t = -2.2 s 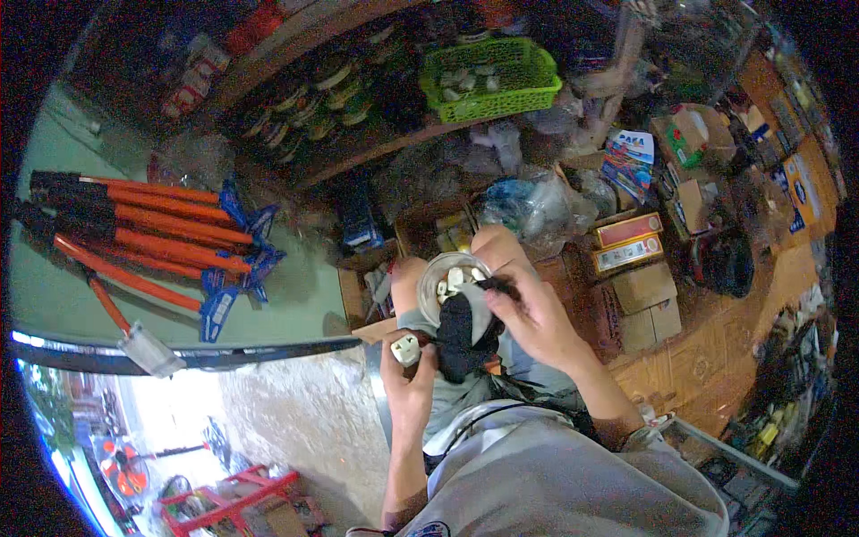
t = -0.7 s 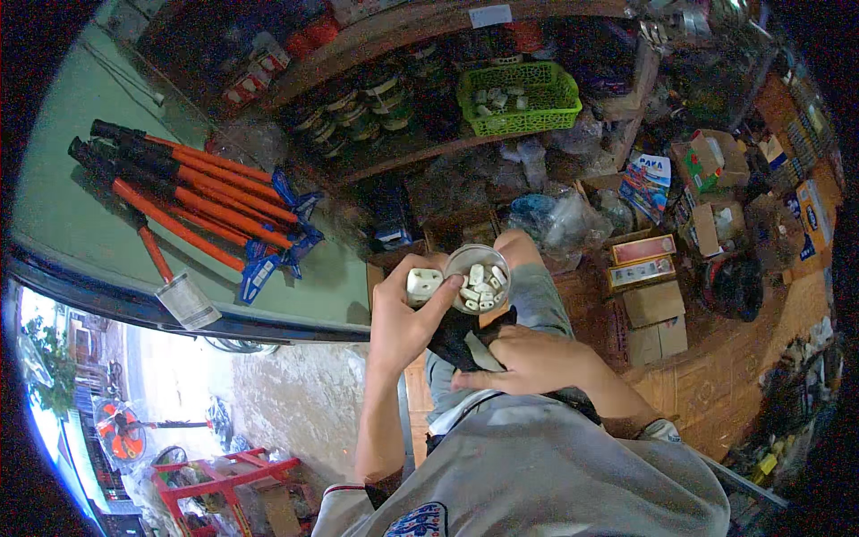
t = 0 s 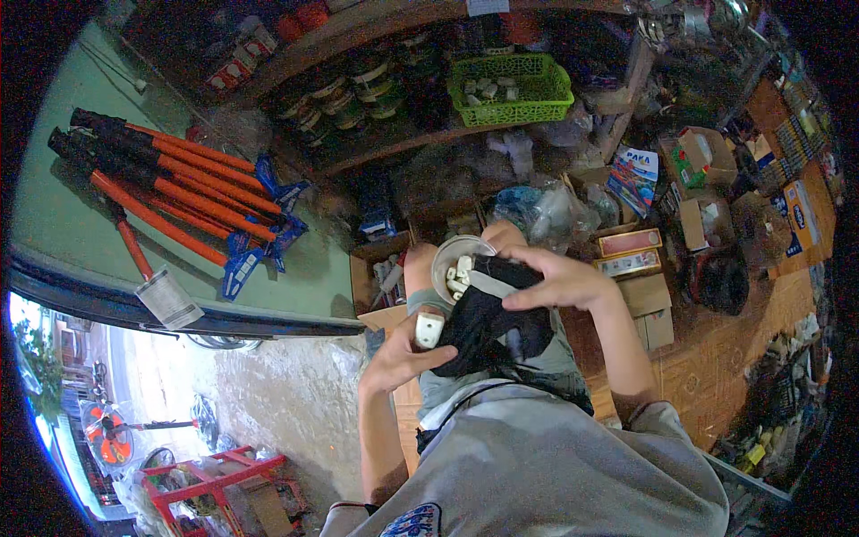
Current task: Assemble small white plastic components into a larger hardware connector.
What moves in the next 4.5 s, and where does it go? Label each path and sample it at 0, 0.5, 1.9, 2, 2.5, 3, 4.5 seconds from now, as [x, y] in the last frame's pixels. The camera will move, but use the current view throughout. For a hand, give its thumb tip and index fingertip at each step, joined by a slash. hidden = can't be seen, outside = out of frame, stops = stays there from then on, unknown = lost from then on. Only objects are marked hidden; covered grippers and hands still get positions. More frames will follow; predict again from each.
white plastic socket connector: [428, 330] [379, 336] [373, 356] [375, 356] [382, 387] [369, 374] [432, 359]
black cloth with grey band: [491, 320] [451, 358] [477, 336] [477, 338] [478, 329] [474, 339] [483, 324]
left hand: [455, 351]/[442, 324] [419, 346]/[389, 318] [410, 359]/[383, 341] [417, 358]/[386, 339] [430, 375]/[388, 371] [414, 364]/[370, 353] [446, 354]/[438, 339]
right hand: [506, 304]/[497, 268] [529, 281]/[503, 283] [545, 304]/[537, 271] [535, 327]/[540, 272] [536, 297]/[530, 272] [540, 312]/[542, 310] [509, 323]/[509, 319]

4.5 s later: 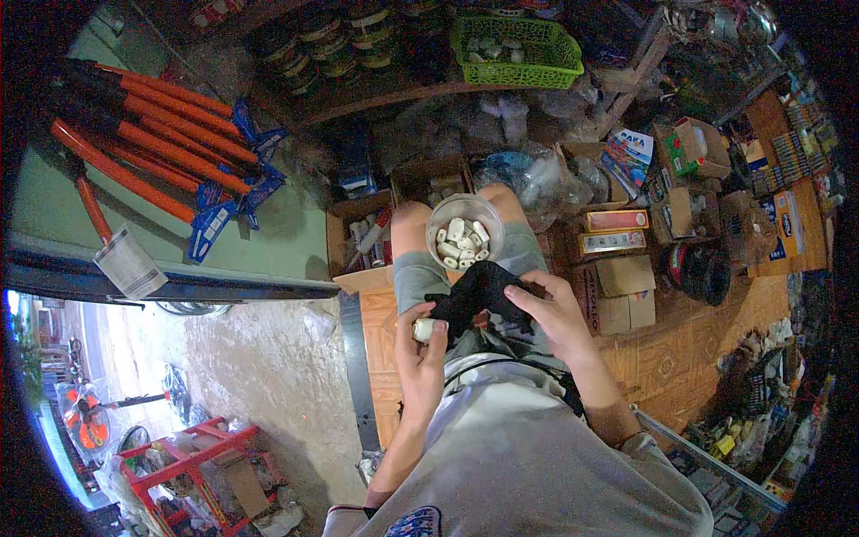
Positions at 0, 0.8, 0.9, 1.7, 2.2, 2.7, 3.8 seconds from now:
white plastic socket connector: [424, 329] [422, 327] [415, 326] [436, 311] [453, 324] [459, 317] [441, 284]
black cloth with grey band: [481, 293] [457, 325] [461, 323] [467, 284] [469, 319] [461, 299] [458, 308]
left hand: [440, 324]/[430, 307] [445, 318]/[429, 305] [436, 314]/[427, 303] [442, 320]/[429, 296] [451, 330]/[436, 310] [459, 331]/[439, 301] [433, 300]/[428, 272]
right hand: [509, 292]/[508, 288] [477, 324]/[467, 277] [486, 312]/[503, 244] [483, 305]/[466, 285] [473, 310]/[478, 298] [467, 293]/[468, 279] [453, 307]/[462, 297]

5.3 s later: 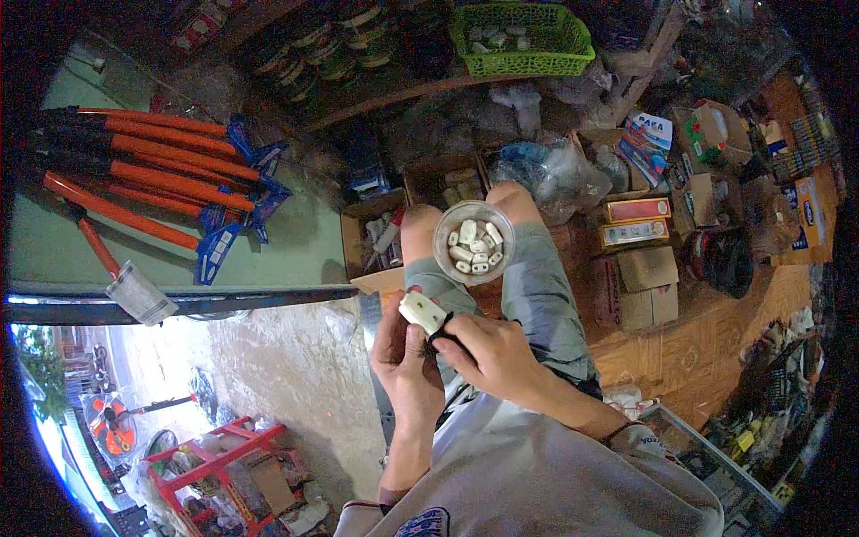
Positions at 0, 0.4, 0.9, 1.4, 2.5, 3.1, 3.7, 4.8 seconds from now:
white plastic socket connector: [423, 313] [425, 303] [448, 330] [434, 302] [428, 311] [410, 305] [452, 305] [454, 320]
black cloth with grey band: [444, 332] [453, 307] [443, 300] [459, 312] [462, 315] [474, 304] [494, 286] [483, 313]
left hand: [413, 321]/[399, 291] [427, 316]/[411, 283] [430, 322]/[436, 307] [429, 312]/[432, 288] [413, 314]/[424, 295] [394, 304]/[401, 288] [439, 304]/[442, 289] [434, 313]/[442, 298]
right hand: [440, 344]/[456, 338] [447, 311]/[468, 307] [449, 310]/[462, 307] [463, 311]/[476, 310] [445, 323]/[456, 298] [460, 296]/[451, 280] [473, 286]/[480, 259] [466, 325]/[477, 304]

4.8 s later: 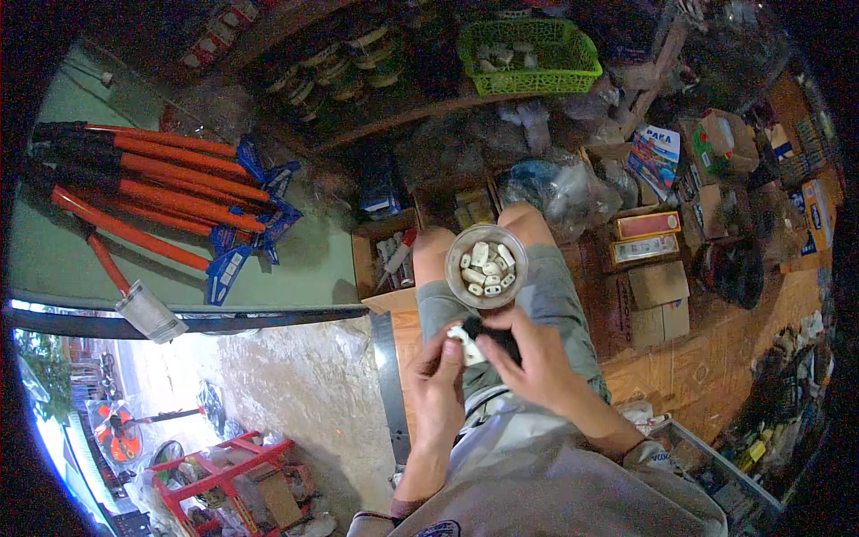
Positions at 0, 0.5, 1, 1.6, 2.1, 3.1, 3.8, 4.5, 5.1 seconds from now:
white plastic socket connector: [466, 345] [457, 339] [447, 335] [467, 333] [474, 326] [468, 332] [452, 329] [436, 328] [432, 310]
black cloth with grey band: [494, 338] [480, 334] [472, 341] [485, 340] [497, 336] [472, 314] [479, 332] [455, 356] [466, 323]
left hand: [445, 338]/[453, 323] [445, 336]/[452, 317] [434, 334]/[436, 311] [475, 344]/[460, 315] [476, 344]/[468, 310] [459, 344]/[452, 320] [443, 332]/[450, 313] [415, 332]/[433, 312] [426, 329]/[437, 303]
right hand: [477, 351]/[488, 329] [463, 341]/[477, 315] [459, 345]/[469, 317] [476, 329]/[492, 316] [484, 321]/[498, 312] [475, 328]/[482, 310] [467, 347]/[468, 324] [447, 366]/[446, 349] [452, 338]/[451, 317]

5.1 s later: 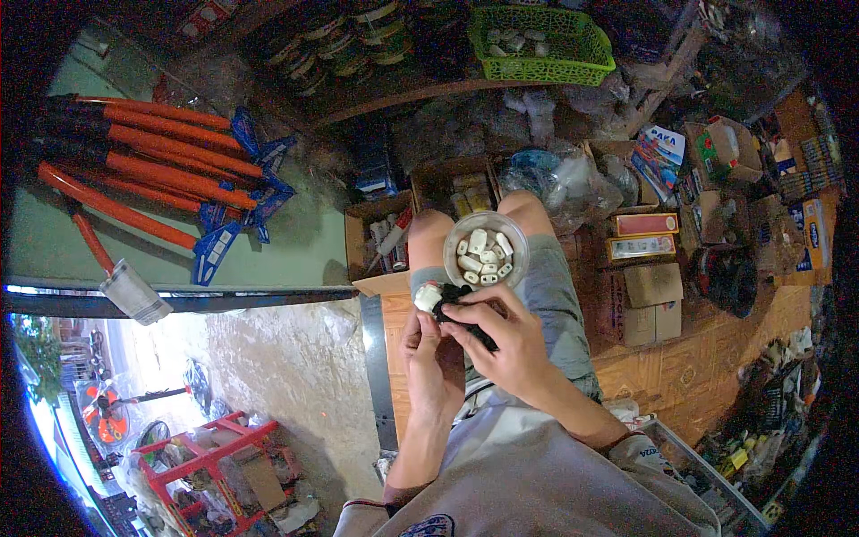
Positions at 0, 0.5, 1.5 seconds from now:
white plastic socket connector: [428, 298] [441, 316] [436, 312]
black cloth with grey band: [464, 314] [476, 319] [484, 328]
left hand: [421, 317]/[433, 291] [438, 320]/[449, 304] [432, 318]/[426, 292]
right hand: [448, 329]/[449, 307] [455, 323]/[461, 301] [466, 318]/[474, 304]

